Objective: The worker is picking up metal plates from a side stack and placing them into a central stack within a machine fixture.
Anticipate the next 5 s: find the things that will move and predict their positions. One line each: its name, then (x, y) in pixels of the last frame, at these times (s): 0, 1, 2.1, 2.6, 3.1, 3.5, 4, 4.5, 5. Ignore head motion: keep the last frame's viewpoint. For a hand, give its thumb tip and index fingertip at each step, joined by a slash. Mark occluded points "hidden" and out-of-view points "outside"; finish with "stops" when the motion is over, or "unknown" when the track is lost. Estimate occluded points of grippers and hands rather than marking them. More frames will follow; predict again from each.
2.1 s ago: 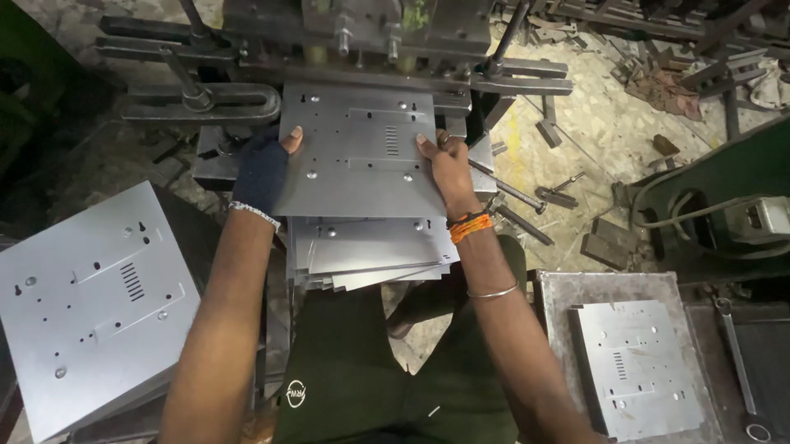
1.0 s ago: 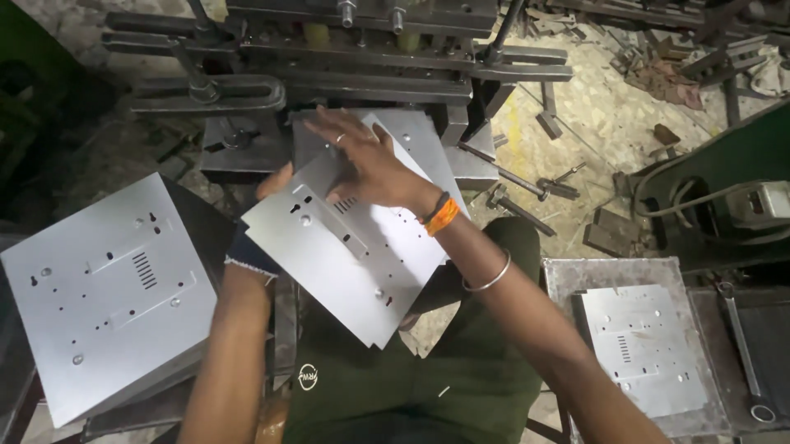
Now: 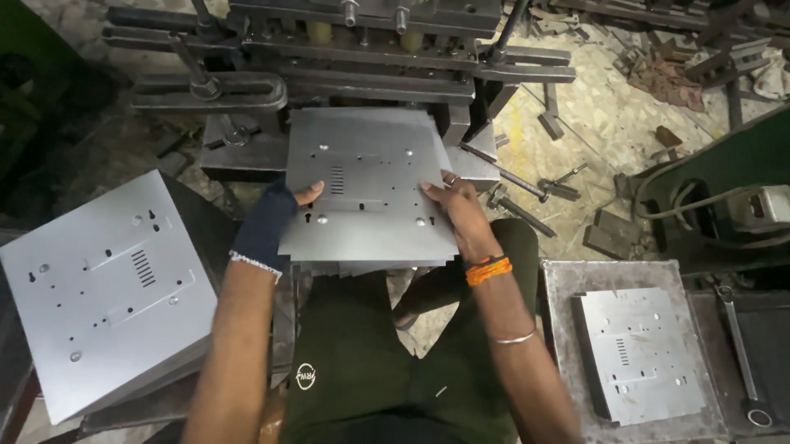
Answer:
perforated square metal plate: (368, 187) (365, 133) (360, 132) (348, 180) (363, 195) stops
perforated square metal plate: (109, 291) (109, 291) (109, 291) (109, 291) (109, 286) (92, 273) (366, 169) (369, 138) (363, 134)
left hand: (322, 184)/(322, 185) (311, 122)/(307, 125) (301, 118)/(300, 126) (217, 164)/(202, 154) (40, 276)/(40, 310) (36, 273)/(40, 310) (310, 174)/(313, 161) (314, 125)/(305, 138) (308, 121)/(305, 123)
right hand: (425, 187)/(430, 179) (425, 130)/(422, 126) (418, 128)/(416, 125) (392, 142)/(404, 111) (132, 277)/(169, 246) (134, 260)/(144, 229) (429, 161)/(428, 148) (427, 121)/(424, 116) (423, 122)/(418, 116)

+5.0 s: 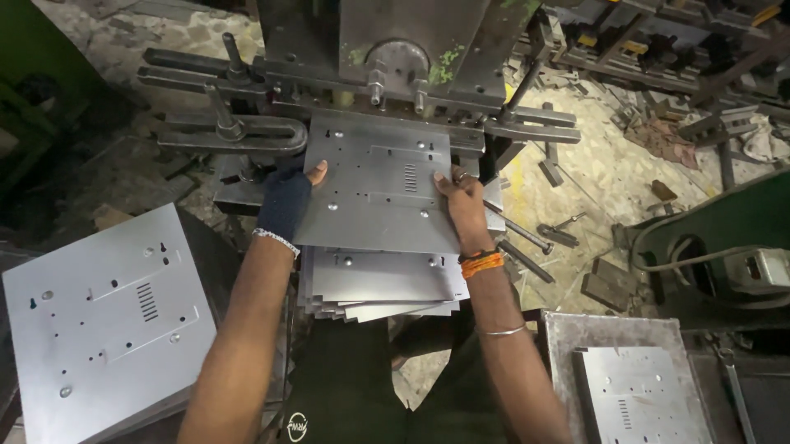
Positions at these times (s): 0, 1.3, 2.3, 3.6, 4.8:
perforated square metal plate: (377, 183) (388, 189) (382, 182) (377, 258) (377, 258)
perforated square metal plate: (111, 323) (111, 323) (111, 323) (119, 299) (380, 183)
left hand: (323, 165)/(320, 165) (345, 187)/(348, 191) (329, 159)/(322, 158) (61, 294)/(48, 322) (329, 169)/(324, 168)
right hand: (436, 176)/(431, 168) (452, 192)/(456, 183) (444, 180)/(455, 173) (159, 290)/(169, 250) (439, 175)/(440, 173)

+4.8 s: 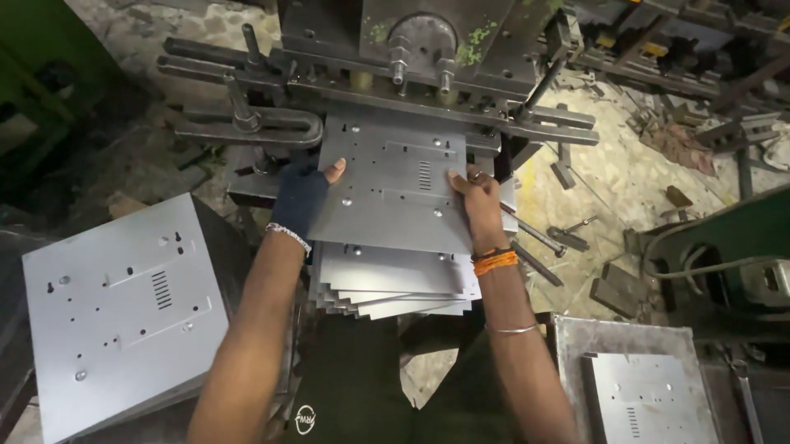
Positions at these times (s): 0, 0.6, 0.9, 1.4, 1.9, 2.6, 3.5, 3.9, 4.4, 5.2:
perforated square metal plate: (393, 180) (390, 178) (396, 236) (408, 220) (399, 183) (393, 185) (396, 242) hidden hidden hidden
bundle of perforated metal plates: hidden hidden hidden hidden hidden hidden hidden (398, 249) (431, 272) (452, 238)
left hand: (343, 164)/(337, 163) (334, 164)/(323, 164) (313, 186)/(346, 182) (366, 221)/(366, 206) (351, 162)/(340, 164) (338, 166)/(330, 173) (361, 230)/(337, 191) (376, 230)/(350, 198) (415, 250)/(387, 196) (409, 185)/(388, 198)
right hand: (453, 174)/(454, 172) (434, 172)/(463, 166) (406, 196)/(394, 152) (428, 208)/(469, 180) (463, 177)/(477, 187) (452, 172)/(459, 163) (441, 267)/(447, 264) (452, 237)/(456, 236) (497, 271)/(478, 269) (511, 246)/(510, 226)

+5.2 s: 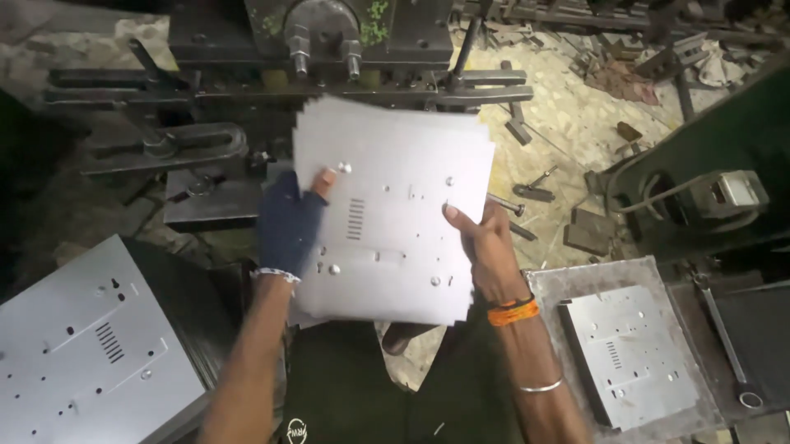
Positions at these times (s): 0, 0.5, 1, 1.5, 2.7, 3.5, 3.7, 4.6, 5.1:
bundle of perforated metal plates: (389, 216) (375, 203) (363, 210) (359, 213) (637, 372) (615, 353) stops
left hand: (333, 172)/(320, 190) (308, 181)/(282, 158) (295, 226)/(262, 206) (291, 242)/(254, 210) (628, 368)/(624, 360) (582, 324)/(606, 347) (586, 323)/(610, 346) (587, 329)/(611, 344) (585, 337)/(603, 355)
right hand: (444, 210)/(444, 191) (446, 210)/(461, 183) (423, 210)/(439, 193) (419, 224)/(427, 211) (703, 344)/(709, 367) (628, 334)/(664, 333) (620, 332)/(660, 338) (624, 337)/(656, 339) (628, 344)/(657, 341)

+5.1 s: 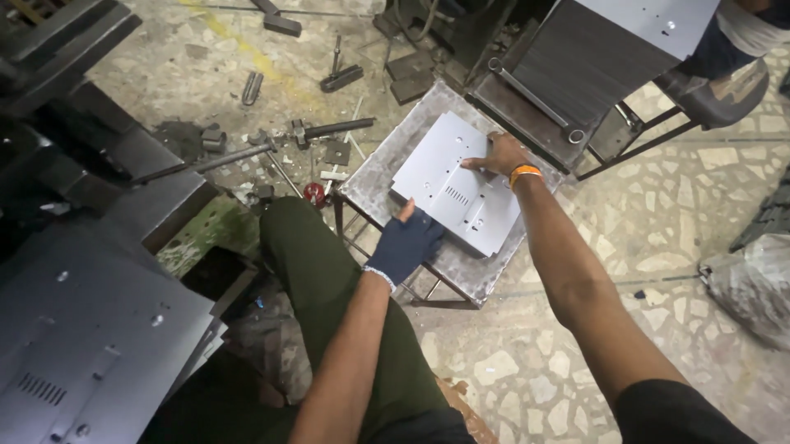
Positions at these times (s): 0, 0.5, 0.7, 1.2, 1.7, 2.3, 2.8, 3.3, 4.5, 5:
bundle of perforated metal plates: (93, 339) (93, 339) (93, 339) (64, 370) (65, 395) outside outside outside (283, 284) (448, 198)
left hand: (412, 204)/(435, 208) (241, 233)/(253, 213) outside outside/(5, 430) outside outside outside outside (230, 293)/(237, 274) (410, 228)/(418, 233)
right hand: (463, 169)/(487, 144) (282, 187)/(282, 184) (145, 280)/(152, 253) (103, 326)/(148, 291) (77, 335)/(121, 300) (48, 268)/(79, 223) (16, 232)/(14, 198) outside (298, 206)/(315, 219) (464, 156)/(489, 142)

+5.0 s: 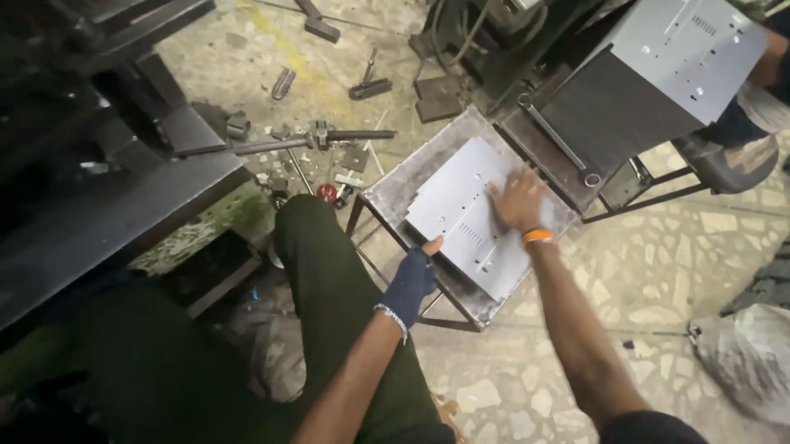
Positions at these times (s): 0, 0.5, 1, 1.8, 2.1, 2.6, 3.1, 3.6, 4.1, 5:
bundle of perforated metal plates: (475, 217) (468, 204) (469, 201) (471, 212) (473, 207) (479, 220) stops
left hand: (437, 240)/(444, 246) (426, 227)/(426, 250) (410, 219)/(423, 236) (408, 219)/(438, 214) (410, 215)/(443, 210) (361, 214)/(390, 207) (28, 333)/(65, 299) outside outside outside
right hand: (492, 181)/(515, 171) (482, 171)/(500, 163) (484, 166)/(506, 163) (470, 172)/(493, 162) (470, 173)/(489, 150) (403, 168)/(414, 138) (169, 278)/(170, 278) outside outside (5, 319)/(10, 309)

